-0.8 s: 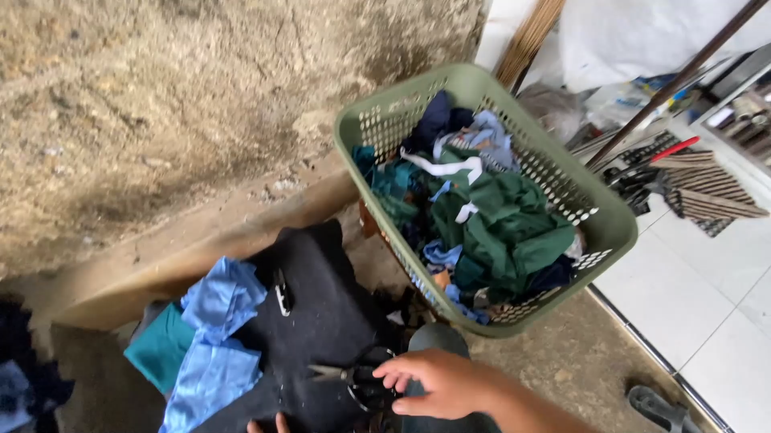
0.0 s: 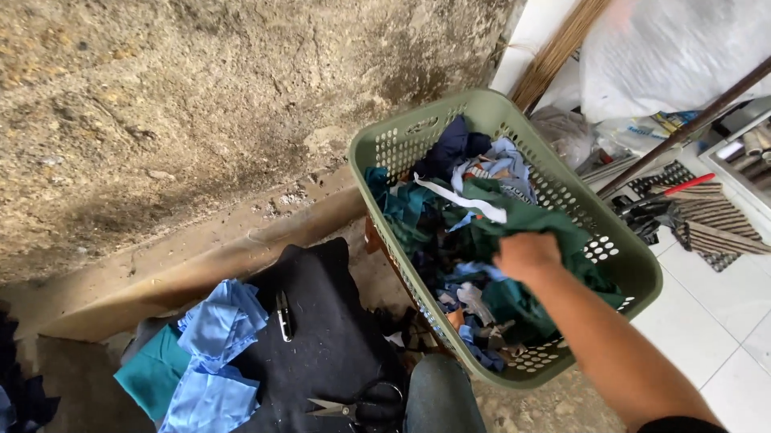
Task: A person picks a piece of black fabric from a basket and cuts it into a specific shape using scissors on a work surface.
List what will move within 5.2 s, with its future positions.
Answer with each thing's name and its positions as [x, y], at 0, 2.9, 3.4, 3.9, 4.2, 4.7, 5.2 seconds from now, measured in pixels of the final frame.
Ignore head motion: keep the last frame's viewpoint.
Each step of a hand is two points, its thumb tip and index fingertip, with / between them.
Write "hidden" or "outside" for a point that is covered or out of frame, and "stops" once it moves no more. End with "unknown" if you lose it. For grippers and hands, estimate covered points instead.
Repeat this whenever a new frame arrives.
large black fabric piece: hidden [494, 285] [469, 295] [498, 246] [488, 245] [477, 309] [427, 348]
dark green cloth: [542, 247] [587, 286] [552, 286] stops
light blue fabric strip: hidden [486, 236] [476, 261] stops
white fabric strip: [461, 200] [424, 184] stops
right hand: [498, 265]/[510, 262] [537, 232]/[552, 223] [471, 316]/[472, 283] [557, 224]/[549, 212] [573, 211]/[564, 195] [474, 312]/[491, 246] [415, 423]/[389, 358]

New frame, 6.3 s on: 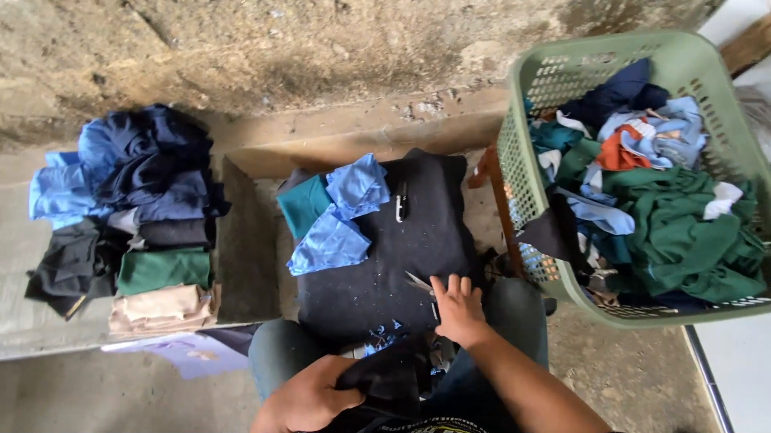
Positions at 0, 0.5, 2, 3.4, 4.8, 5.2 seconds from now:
large black fabric piece: [388, 379] [378, 390] [398, 319] [408, 292] [400, 289] [395, 289]
black-handled scissors: [431, 292] [436, 247] [405, 230] stops
left hand: [362, 395]/[364, 400] [354, 405]/[354, 410] [389, 326]/[386, 302] [365, 276]/[365, 266] [332, 277]/[318, 258] [307, 280]/[301, 278]
right hand: [438, 333]/[433, 278] [421, 275]/[450, 233] [392, 323]/[379, 310] [464, 265]/[469, 260] [470, 265]/[483, 271] [476, 270]/[478, 269]

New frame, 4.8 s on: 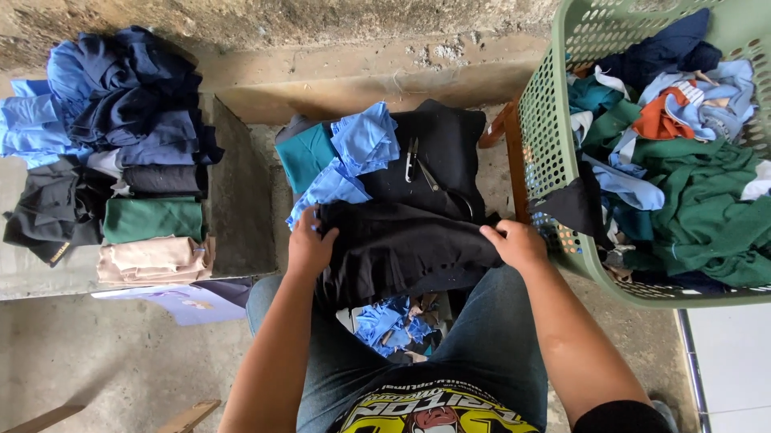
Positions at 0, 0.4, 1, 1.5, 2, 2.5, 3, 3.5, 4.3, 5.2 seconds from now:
large black fabric piece: [404, 250] [398, 250] [395, 254] [385, 239] [389, 249] [397, 243] [396, 239] [395, 245] [400, 253] [392, 251]
left hand: [334, 235]/[320, 214] [307, 236]/[301, 234] [313, 246]/[304, 246] [253, 223]/[253, 210] [392, 308]/[412, 279] [372, 263]/[360, 256] [374, 266]/[366, 261] [392, 286]/[376, 269] [353, 270]/[315, 255] [294, 273]/[257, 256]
right hand: [481, 230]/[492, 236] [486, 235]/[488, 235] [488, 233]/[487, 230] [483, 192]/[484, 183] [433, 270]/[407, 239] [420, 285]/[417, 275] [423, 265]/[425, 258] [417, 289]/[407, 283] [463, 252]/[490, 258] [541, 193]/[535, 164]

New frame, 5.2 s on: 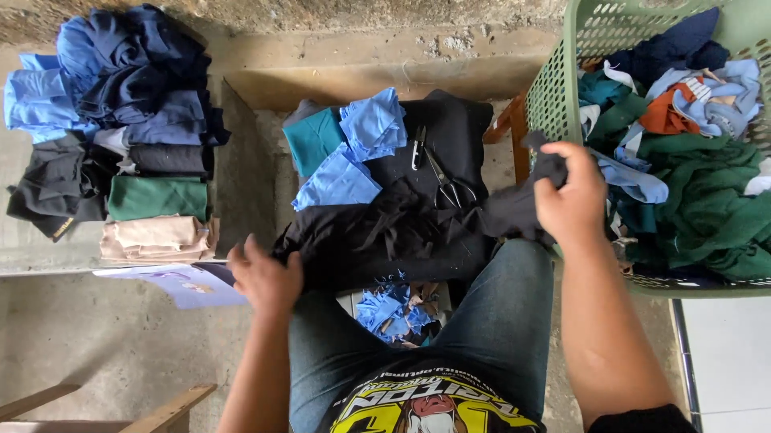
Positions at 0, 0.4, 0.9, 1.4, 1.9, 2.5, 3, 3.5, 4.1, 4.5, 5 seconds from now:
large black fabric piece: [398, 235] [399, 235] [408, 230] [361, 241] [357, 246] [405, 242] [385, 238] [380, 243] [382, 236] stops
black-handled scissors: [443, 180] [443, 180] [443, 180] [443, 180] [443, 180] [443, 180] [456, 179] [466, 182] [472, 270] [445, 295] [428, 293]
left hand: [299, 255]/[262, 236] [387, 234]/[385, 227] [369, 205]/[378, 199] [239, 187]/[256, 194] [174, 224]/[187, 230] [375, 244]/[375, 231] [403, 273]/[400, 265] [397, 280]/[396, 277] [394, 268]/[402, 237] [404, 277]/[410, 243] [402, 282]/[408, 247]
right hand: [548, 180]/[543, 151] [483, 250]/[490, 217] [444, 228]/[443, 223] [433, 276]/[425, 259] [489, 241]/[485, 234] [485, 254]/[491, 244] [448, 202]/[453, 192] [462, 208]/[470, 199] [465, 315]/[459, 312] [443, 334]/[437, 315] [427, 327]/[426, 309]

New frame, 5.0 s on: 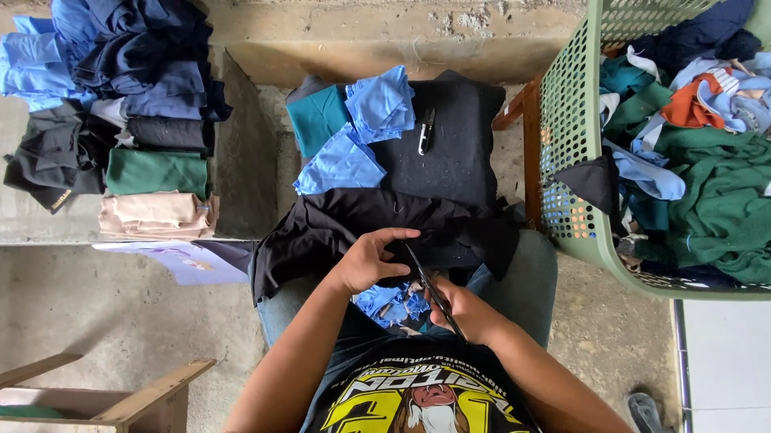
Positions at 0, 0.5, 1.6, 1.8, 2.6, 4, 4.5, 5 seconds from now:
large black fabric piece: [379, 223] [380, 225] [379, 225] [373, 230] [384, 246] [384, 231] stops
black-handled scissors: [431, 289] [427, 291] [447, 238] [454, 201] [447, 178] stops
left hand: [404, 271]/[411, 235] [409, 275]/[419, 249] [405, 274]/[403, 261] [405, 276]/[406, 265] [382, 236]/[389, 221] [351, 215]/[353, 193] [361, 270]/[364, 238] [364, 236]/[358, 207]
right hand: [427, 318]/[426, 299] [425, 324]/[423, 305] [438, 258]/[451, 252] [454, 220]/[468, 211] [402, 291]/[403, 273] [447, 211]/[446, 177] [451, 248]/[464, 212] [437, 215]/[438, 191]

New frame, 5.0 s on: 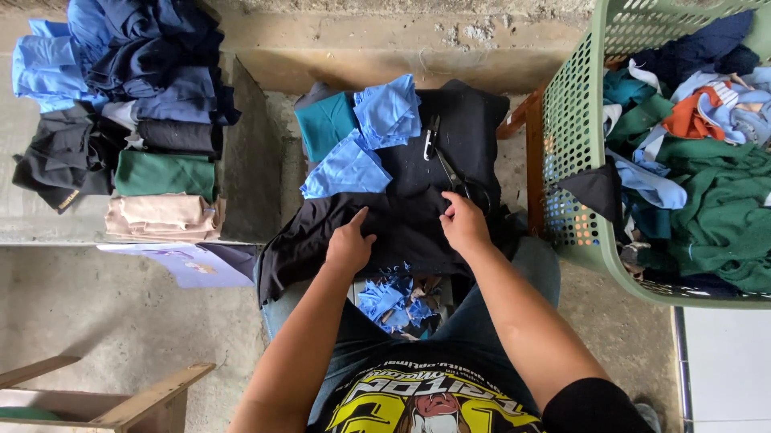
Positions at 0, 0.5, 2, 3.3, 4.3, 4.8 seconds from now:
left hand: [370, 239]/[363, 210] [367, 237]/[368, 212] [364, 279]/[363, 271] [368, 271]/[368, 282] [380, 274]/[388, 267] [378, 234]/[375, 227]
right hand: [441, 220]/[443, 196] [421, 311]/[404, 279] [457, 209]/[461, 205] [447, 247]/[446, 254] [439, 267]/[442, 242] [434, 231]/[437, 211]

